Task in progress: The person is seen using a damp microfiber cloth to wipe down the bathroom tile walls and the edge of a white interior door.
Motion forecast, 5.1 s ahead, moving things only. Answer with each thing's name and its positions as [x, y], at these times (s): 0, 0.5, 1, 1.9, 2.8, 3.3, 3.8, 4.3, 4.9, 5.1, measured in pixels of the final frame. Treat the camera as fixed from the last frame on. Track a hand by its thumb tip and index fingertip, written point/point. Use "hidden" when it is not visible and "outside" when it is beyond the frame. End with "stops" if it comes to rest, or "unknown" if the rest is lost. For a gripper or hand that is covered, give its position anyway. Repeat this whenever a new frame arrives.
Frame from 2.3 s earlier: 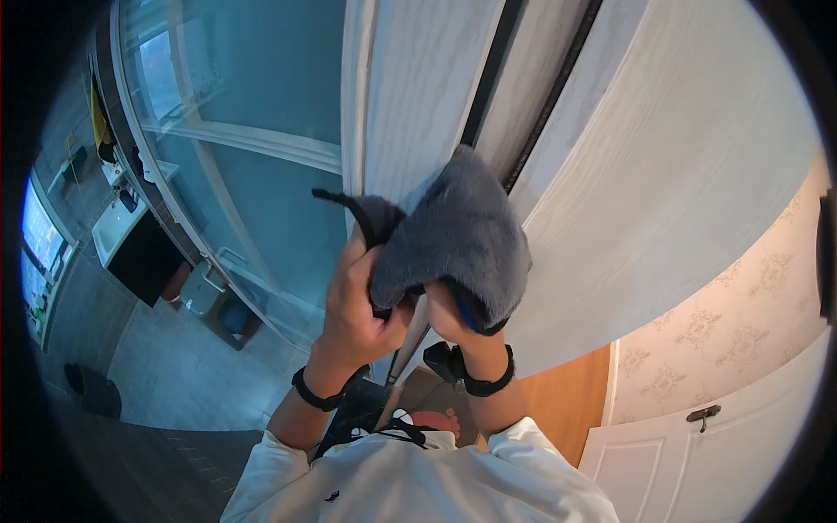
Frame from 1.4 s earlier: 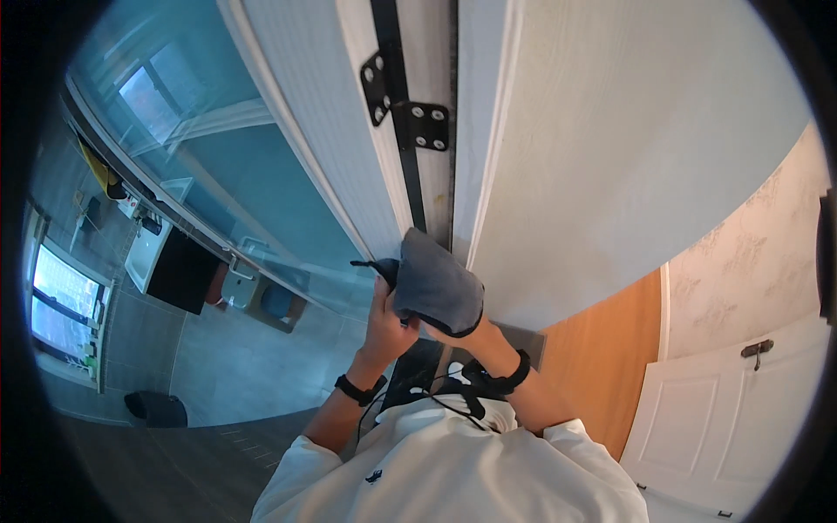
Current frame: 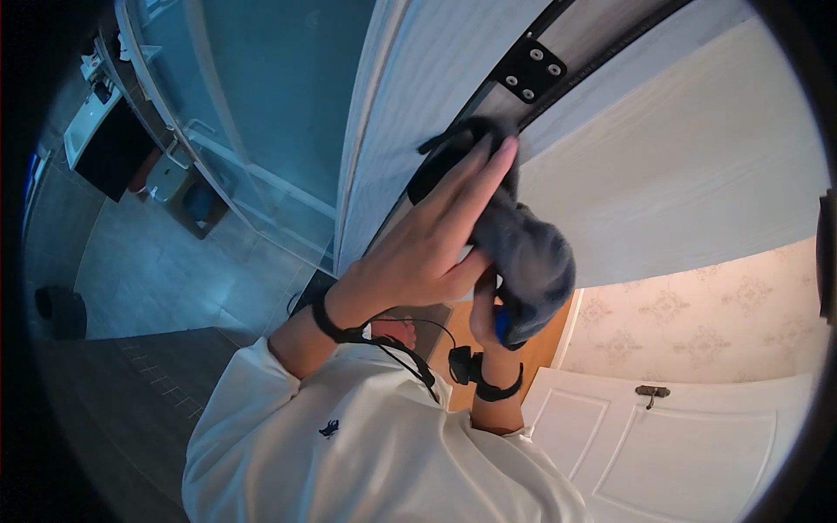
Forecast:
gray and blue microfiber cloth: [510, 229] [455, 267] [501, 230] [468, 194] [482, 208] [491, 204] [499, 199] [476, 209] [466, 209] [505, 182]
left hand: [473, 235]/[507, 147] [422, 268]/[436, 213] [475, 218]/[507, 147] [426, 234]/[427, 175] [440, 232]/[456, 177] [441, 233]/[462, 183] [449, 219]/[473, 171] [436, 226]/[460, 180] [431, 233]/[436, 177] [459, 222]/[469, 155]
right hand: [481, 268]/[500, 230] [456, 309]/[460, 276] [474, 260]/[480, 222] [455, 183]/[458, 156] [457, 200]/[461, 167] [459, 204]/[464, 172] [462, 199]/[471, 167] [460, 207]/[456, 176] [445, 195]/[445, 176] [474, 177]/[479, 151]

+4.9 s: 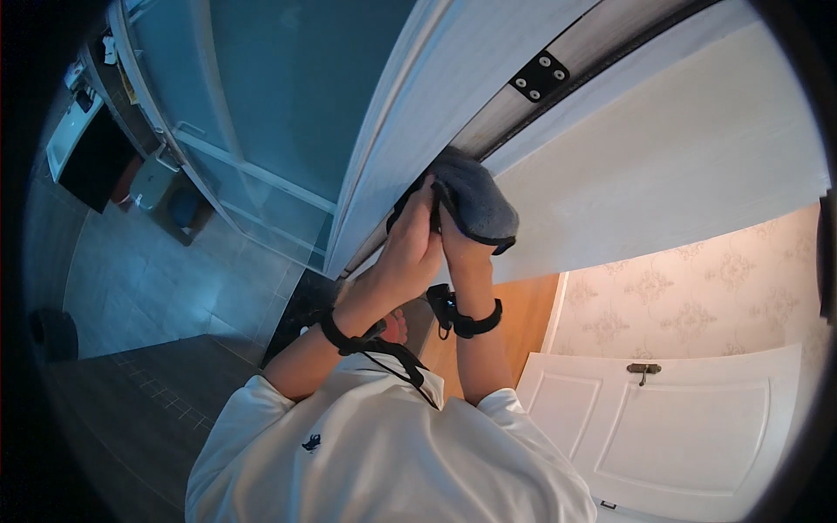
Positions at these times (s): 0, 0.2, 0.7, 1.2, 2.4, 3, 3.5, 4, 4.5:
gray and blue microfiber cloth: [468, 196] [506, 170] [500, 172] [471, 200] [480, 193] [486, 182] [470, 191] [479, 179] [469, 181]
left hand: [434, 221]/[438, 166] [463, 209]/[473, 146] [455, 211]/[467, 155] [440, 229]/[448, 181] [437, 233]/[446, 176] [446, 224]/[451, 163] [430, 221]/[434, 167] [427, 216]/[436, 163] [432, 216]/[429, 168]
right hand: [448, 184]/[447, 166] [477, 166]/[482, 141] [472, 164]/[473, 144] [449, 189]/[452, 172] [463, 211]/[463, 175] [463, 197]/[467, 169] [456, 198]/[456, 169] [457, 193]/[459, 166] [451, 196]/[451, 174]

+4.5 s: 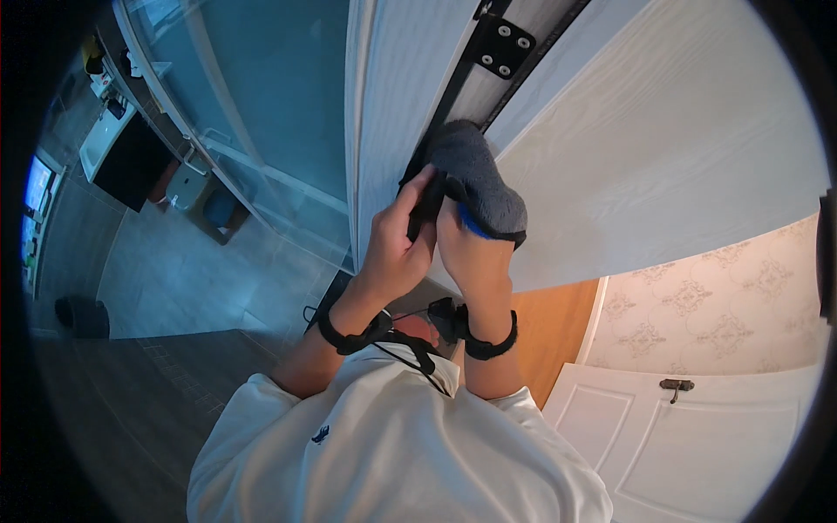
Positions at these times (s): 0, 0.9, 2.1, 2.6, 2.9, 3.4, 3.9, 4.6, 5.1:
gray and blue microfiber cloth: [471, 179] [477, 183] [660, 69] outside [574, 76] [592, 43] outside [566, 40] [463, 187]
left hand: [437, 216]/[432, 168] [435, 172]/[466, 122] [488, 151]/[499, 109] [482, 165]/[508, 133] [551, 175]/[576, 126] [592, 117]/[583, 60] [613, 61]/[601, 11] [566, 137]/[571, 89] [478, 229]/[472, 201]
right hand: [450, 195]/[448, 172] [455, 238]/[459, 201] [697, 30]/[679, 70] outside [579, 49]/[580, 49] [619, 17]/[626, 18] outside [551, 74]/[566, 37] [466, 207]/[469, 185]

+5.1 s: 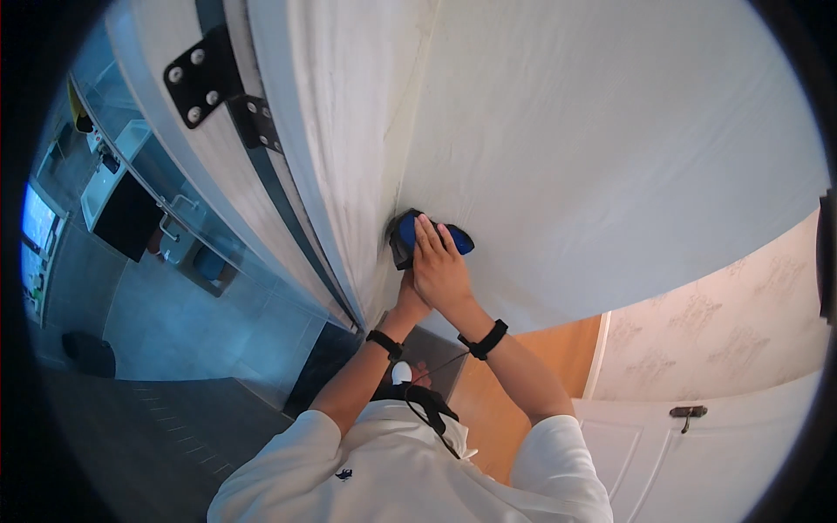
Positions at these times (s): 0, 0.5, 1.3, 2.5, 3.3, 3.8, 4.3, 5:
gray and blue microfiber cloth: [421, 237] [432, 240] [441, 202] [440, 239] [562, 386] [578, 416] [616, 440] [654, 417]
left hand: [445, 278]/[436, 249] [448, 271]/[439, 237] [471, 250]/[452, 217] [440, 235]/[446, 217] [526, 389]/[545, 337] [561, 396]/[566, 385] [620, 418]/[621, 422] [679, 378]/[663, 382]
right hand: [420, 259]/[423, 235] [435, 264]/[456, 249] [465, 184]/[466, 188] [433, 284]/[463, 278] [570, 422]/[590, 421] [576, 454]/[591, 453] [611, 461]/[611, 445] [639, 453]/[634, 452]

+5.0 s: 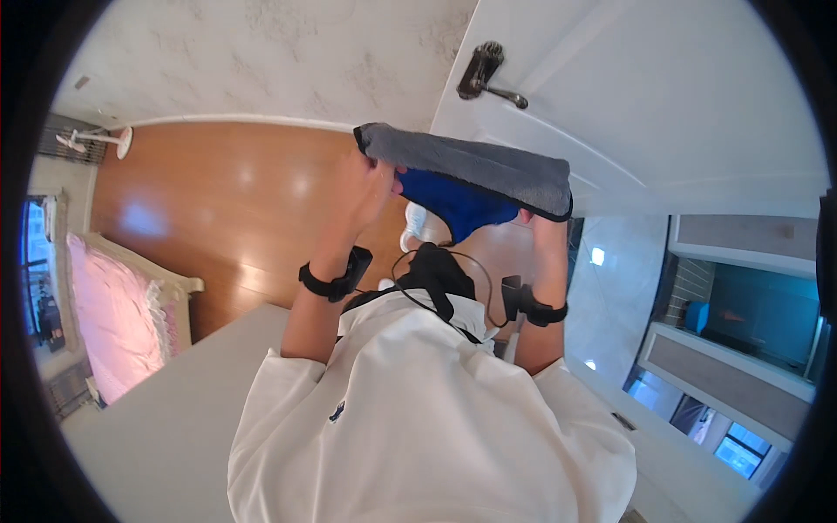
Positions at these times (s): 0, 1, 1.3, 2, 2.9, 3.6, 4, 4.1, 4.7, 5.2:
gray and blue microfiber cloth: [464, 179] outside outside [540, 30] [455, 76] [446, 101] [453, 200] [415, 157] [412, 33] [402, 31]
left hand: [392, 143]/[396, 169] outside outside [529, 2]/outside [482, 27]/[511, 13] outside outside outside/[535, 6] [384, 41]/[401, 10] [386, 35]/[416, 6]
right hand: [526, 194]/[520, 192] [635, 16]/[623, 7] [655, 33]/[642, 19] [612, 36]/[615, 48] [466, 71]/[487, 68] [460, 116]/[469, 105] [459, 141]/[461, 127] [460, 135]/[460, 120] [409, 64]/[404, 59] [402, 66]/[399, 50]

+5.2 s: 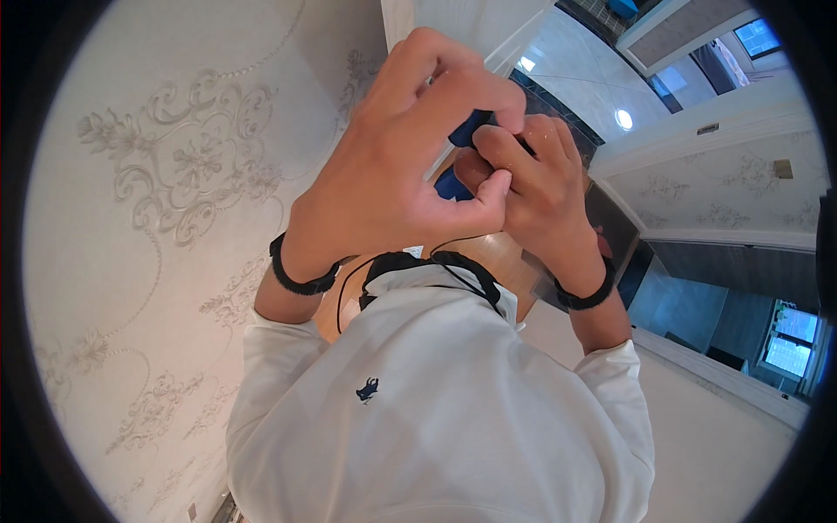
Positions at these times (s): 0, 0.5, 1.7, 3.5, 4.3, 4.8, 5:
gray and blue microfiber cloth: [464, 150] [465, 146] [411, 102] [644, 265] [689, 277] [706, 314] [704, 313]
left hand: [478, 169]/[506, 125] [467, 164]/[456, 61] [399, 106]/[394, 65] [641, 247]/[669, 234] [694, 259]/[696, 255] [712, 304]/[718, 316] [716, 309]/[728, 309]
right hand: [476, 169]/[472, 164] [499, 126]/[514, 126] [455, 77]/[410, 38] [654, 283]/[636, 257] [694, 296]/[683, 298] [702, 307]/[701, 304] [708, 321]/[707, 310]

